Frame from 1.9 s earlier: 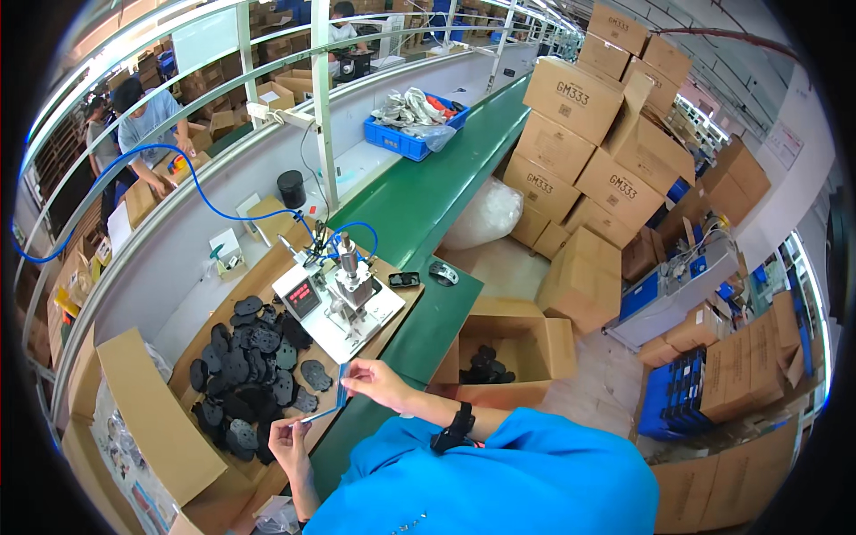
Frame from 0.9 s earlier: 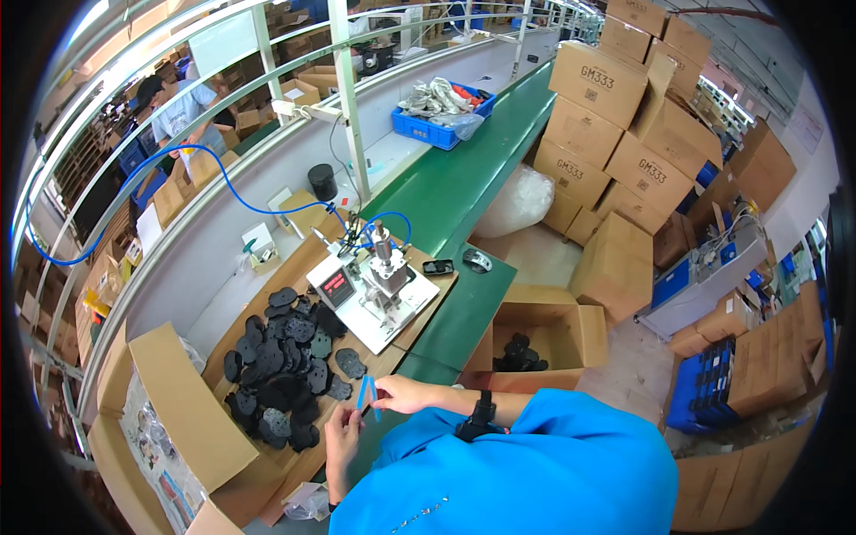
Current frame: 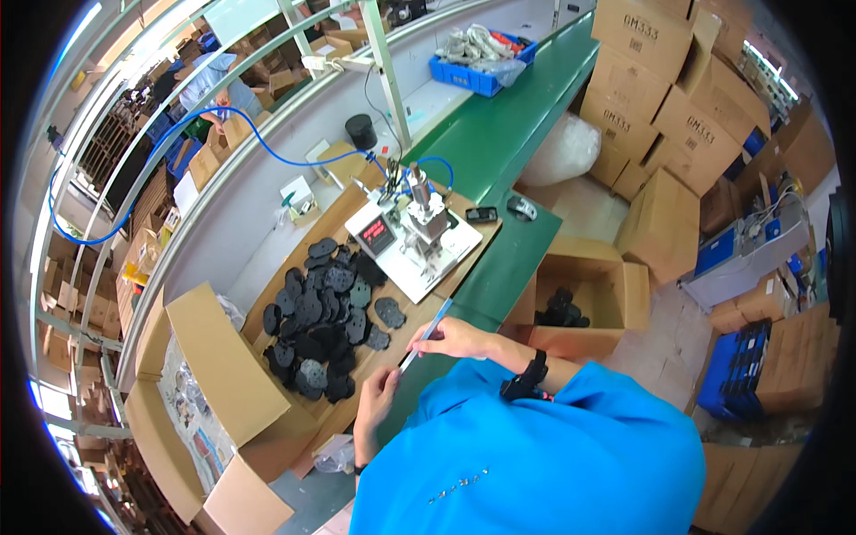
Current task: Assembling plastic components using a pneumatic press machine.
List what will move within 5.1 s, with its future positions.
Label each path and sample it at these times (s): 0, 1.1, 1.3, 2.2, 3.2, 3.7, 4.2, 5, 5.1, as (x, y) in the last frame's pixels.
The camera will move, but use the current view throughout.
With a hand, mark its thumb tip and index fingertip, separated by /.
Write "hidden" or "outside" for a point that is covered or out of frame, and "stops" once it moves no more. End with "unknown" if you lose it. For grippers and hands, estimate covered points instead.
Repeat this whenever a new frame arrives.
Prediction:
long thin metal strip: (420, 344) (483, 244) (494, 232) (502, 218) (483, 225) (487, 225) (478, 223) (477, 231) (476, 230)
left hand: (397, 371)/(400, 375) (427, 314)/(427, 314) (448, 300)/(447, 301) (474, 228)/(478, 223) (463, 225)/(468, 223) (470, 235)/(471, 230) (485, 251)/(486, 239) (486, 232)/(479, 216) (485, 232)/(479, 217)
right hand: (417, 348)/(412, 347) (498, 221)/(489, 222) (504, 204)/(497, 205) (505, 209)/(493, 206) (487, 219)/(477, 217) (484, 214)/(474, 211) (469, 195)/(471, 178) (462, 238)/(461, 231) (462, 238)/(461, 231)

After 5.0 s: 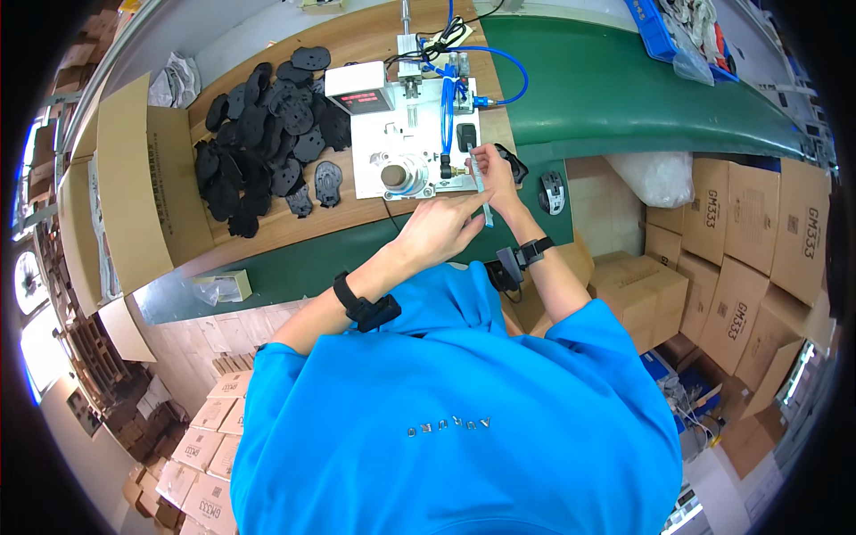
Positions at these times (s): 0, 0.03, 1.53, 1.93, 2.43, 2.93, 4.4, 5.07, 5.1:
long thin metal strip: (480, 187) (480, 186) (375, 254) (254, 233) (223, 136) (295, 116) (302, 130) (336, 149) (339, 150)
left hand: (476, 224)/(489, 196) (474, 224)/(488, 196) (389, 263)/(394, 252) (273, 234)/(269, 222) (253, 128)/(243, 109) (343, 128)/(343, 105) (349, 135)/(346, 112) (363, 146)/(371, 127) (365, 147)/(374, 129)
right hand: (466, 163)/(473, 155) (467, 163)/(473, 155) (410, 248)/(412, 240) (450, 221)/(457, 232) (465, 222)/(465, 232) (465, 226)/(465, 241) stops

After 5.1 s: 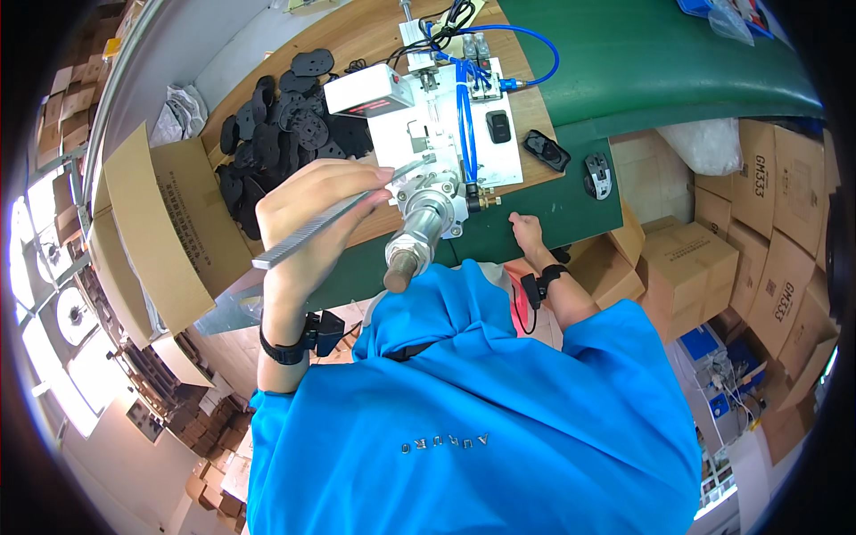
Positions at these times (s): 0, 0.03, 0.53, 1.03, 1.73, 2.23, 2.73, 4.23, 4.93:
long thin metal strip: (341, 209) (345, 207) (402, 212) (414, 184) (418, 191) (421, 186) hidden hidden hidden
left hand: (372, 195)/(375, 176) (375, 195)/(379, 176) (415, 195)/(420, 176) (418, 188)/(420, 166) (414, 201)/(426, 173) (420, 197)/(426, 168) (416, 194)/(422, 164) (368, 195)/(366, 180) (393, 184)/(388, 175)
right hand: (510, 214)/(510, 228) (510, 214)/(510, 228) (511, 215)/(514, 232) (512, 216)/(514, 233) (512, 219)/(512, 235) (513, 219)/(514, 235) (513, 218)/(513, 235) (506, 203)/(508, 215) (506, 178)/(522, 154)

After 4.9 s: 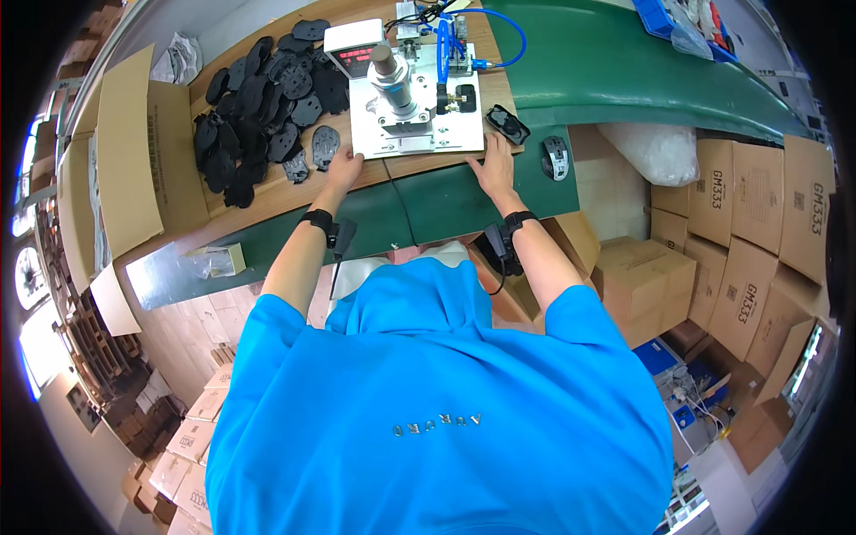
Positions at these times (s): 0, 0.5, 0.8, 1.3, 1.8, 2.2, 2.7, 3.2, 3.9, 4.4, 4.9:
white pneumatic press machine: (412, 96) (412, 99) (414, 99) (420, 95) (429, 105) stops
left hand: (360, 154)/(355, 148) (356, 154)/(357, 154) (356, 156)/(358, 155) (363, 155)/(364, 155) (363, 171)/(367, 167) (347, 203)/(352, 197) (325, 290)/(332, 288) (327, 321)/(331, 322) (344, 340)/(351, 341) (336, 340)/(342, 342) (384, 348)/(388, 351)
right hand: (468, 156)/(485, 135) (475, 152)/(485, 136) (474, 153)/(486, 136) (482, 148)/(492, 130) (485, 154)/(497, 134) (481, 208)/(488, 192) (452, 299)/(454, 295) (454, 353)/(463, 347) (491, 310)/(494, 312) (502, 312)/(501, 317) (501, 339)/(503, 342)

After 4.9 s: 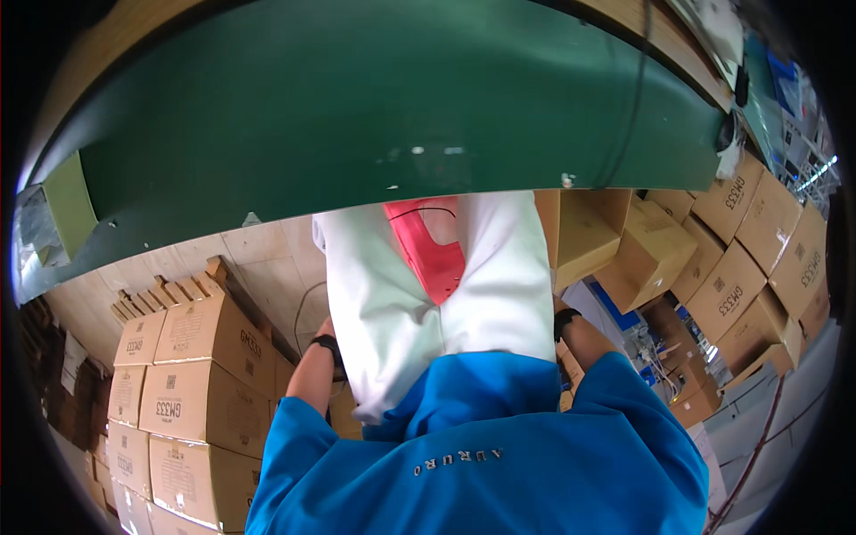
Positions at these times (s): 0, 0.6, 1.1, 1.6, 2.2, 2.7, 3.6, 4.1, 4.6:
red plastic stool: (431, 251) (431, 251) (431, 251) (471, 253) (468, 201) (447, 200) (456, 165) (462, 156) hidden
left hand: (355, 298)/(356, 297) (396, 359)/(391, 359) (403, 451)/(398, 457) (416, 360)/(416, 360) (400, 287)/(399, 284) (379, 257)/(379, 254) (348, 234)/(347, 233) (351, 213)/(351, 212) (371, 185)/(375, 163)
right hand: (526, 295)/(523, 297) (572, 327)/(573, 328) (624, 381)/(627, 377) (580, 297)/(582, 300) (531, 251)/(529, 237) (519, 239)/(515, 228) (515, 233)/(509, 222) (516, 221)/(504, 217) (640, 245)/(650, 221)

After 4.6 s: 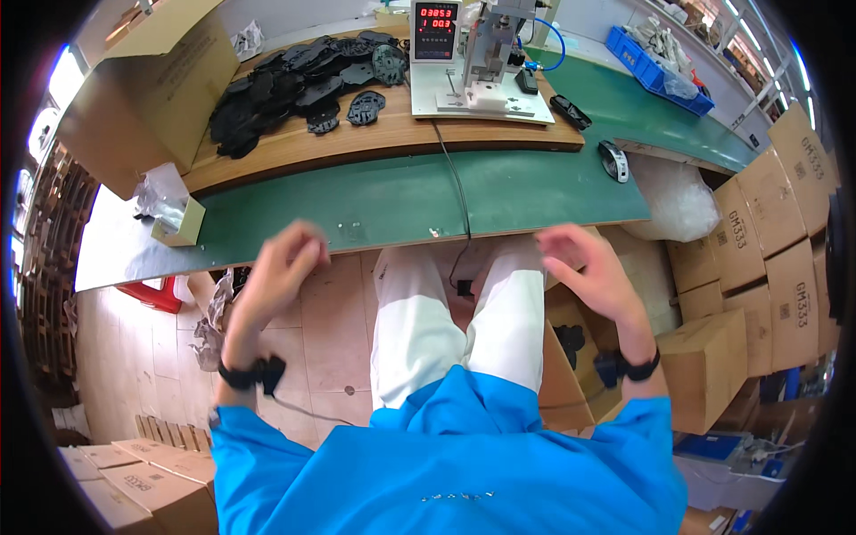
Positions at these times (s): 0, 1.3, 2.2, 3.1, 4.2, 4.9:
black plastic mouse base plate: (366, 107) (366, 107) (366, 107) (365, 146) (490, 97) (492, 96)
black plastic mouse base plate: (324, 118) (316, 134) (321, 130) (329, 148) (366, 120) (367, 115)
left hand: (318, 245)/(324, 243) (312, 148)/(318, 128) (316, 153)/(327, 130) (318, 175)/(330, 144) (361, 144)/(377, 119) (359, 136)/(378, 113)
right hand: (545, 263)/(541, 241) outside (643, 390)/(663, 388) (378, 176)/(369, 153) (503, 117)/(489, 97) (501, 109)/(494, 97)

